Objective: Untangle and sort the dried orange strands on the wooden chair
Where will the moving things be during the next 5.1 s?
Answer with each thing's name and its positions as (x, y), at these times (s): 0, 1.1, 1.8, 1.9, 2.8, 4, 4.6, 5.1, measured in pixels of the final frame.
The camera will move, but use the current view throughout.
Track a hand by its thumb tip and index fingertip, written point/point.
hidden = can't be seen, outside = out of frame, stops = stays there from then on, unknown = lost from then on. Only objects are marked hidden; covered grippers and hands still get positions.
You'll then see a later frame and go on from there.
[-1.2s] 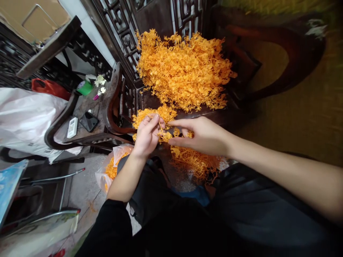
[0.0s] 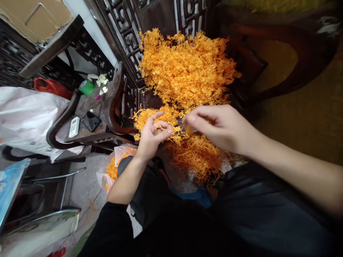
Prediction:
orange branched sprig: (161, 128) (158, 129) (153, 130) (156, 131) (164, 144) (143, 128) (162, 138) (155, 140)
left hand: (173, 130)/(164, 114) (171, 127)/(172, 119) (169, 124)/(163, 122) (171, 126)/(164, 126) (188, 158)/(185, 155) (150, 114)/(147, 113) (175, 134)/(173, 122) (167, 127)/(168, 128)

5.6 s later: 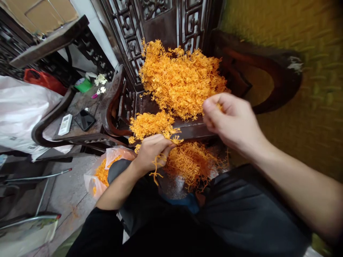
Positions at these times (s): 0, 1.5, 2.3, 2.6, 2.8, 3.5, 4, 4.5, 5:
orange branched sprig: (161, 148) (158, 157) (154, 135) (167, 134) (169, 133) (177, 155) (169, 137) (159, 146) (168, 151)
left hand: (175, 146)/(174, 148) (178, 154)/(174, 157) (149, 118)/(154, 107) (173, 141)/(168, 128) (169, 143)/(167, 133) (172, 154)/(177, 146) (166, 136)/(162, 128) (160, 136)/(158, 132) (171, 143)/(170, 149)
right hand: (194, 107)/(193, 116) (227, 76)/(223, 90) (160, 146)/(162, 152) (169, 125)/(173, 132) (178, 125)/(179, 130) (177, 146)/(180, 151) (167, 141)/(169, 141) (191, 123)/(193, 126) (168, 146)/(171, 143)

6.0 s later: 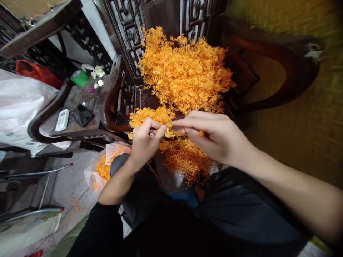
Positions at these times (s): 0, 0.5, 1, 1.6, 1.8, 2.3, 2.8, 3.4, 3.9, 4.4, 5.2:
orange branched sprig: (167, 133) (170, 137) (168, 143) (171, 136) (167, 138) (168, 139) (169, 141) (167, 143) (167, 150) (163, 188) (166, 185)
left hand: (166, 127)/(162, 131) (171, 136)/(174, 131) (171, 134)/(168, 141) (173, 125)/(169, 129) (167, 118)/(161, 124) (170, 126)/(166, 130) (169, 122)/(167, 132) (171, 126)/(173, 130) (173, 140)/(171, 147) (176, 179)/(171, 186) (174, 175)/(175, 176)
right hand: (181, 132)/(170, 129) (176, 138)/(169, 134) unknown

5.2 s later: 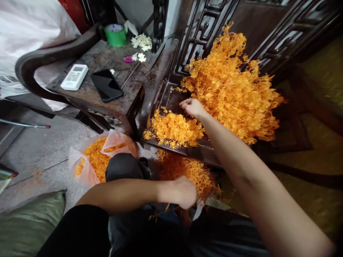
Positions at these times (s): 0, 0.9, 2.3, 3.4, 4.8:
orange branched sprig: (171, 207) (195, 207) (235, 178) (234, 200) (281, 191)
left hand: (185, 201)/(185, 202) (204, 202)/(198, 201) (242, 179)/(227, 167) (245, 202)/(221, 199) (199, 112)/(195, 108)
right hand: (181, 106)/(181, 106) (197, 93)/(185, 99) (243, 184)/(242, 164) (251, 196)/(241, 197) (328, 195)/(294, 197)

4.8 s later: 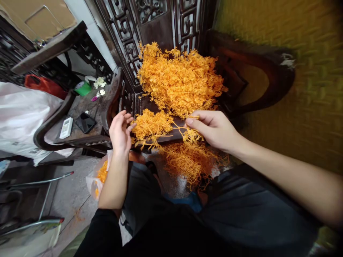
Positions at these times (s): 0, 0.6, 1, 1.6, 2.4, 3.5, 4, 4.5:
orange branched sprig: (174, 133) (173, 155) (166, 143) (163, 142) (167, 141) (191, 172) (193, 173) (202, 159)
left hand: (124, 114)/(127, 111) (183, 153)/(180, 155) (169, 134)/(168, 138) (164, 132)/(163, 134) (169, 135)/(166, 134) (198, 156)/(199, 157) (199, 159)/(199, 161) (203, 152)/(205, 151)
right hand: (183, 123)/(191, 133) (171, 142)/(178, 145) (182, 122)/(183, 125) (195, 114)/(193, 121) (170, 135)/(166, 128) (194, 107)/(193, 103) (130, 105)/(139, 109) (137, 85)/(142, 95)

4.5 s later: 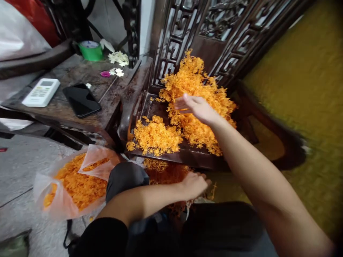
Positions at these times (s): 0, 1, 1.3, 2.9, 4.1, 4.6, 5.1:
bushy orange sprig: hidden hidden hidden (282, 61) (226, 149) (269, 196) (259, 165)
right hand: (184, 93)/(175, 104) outside unknown

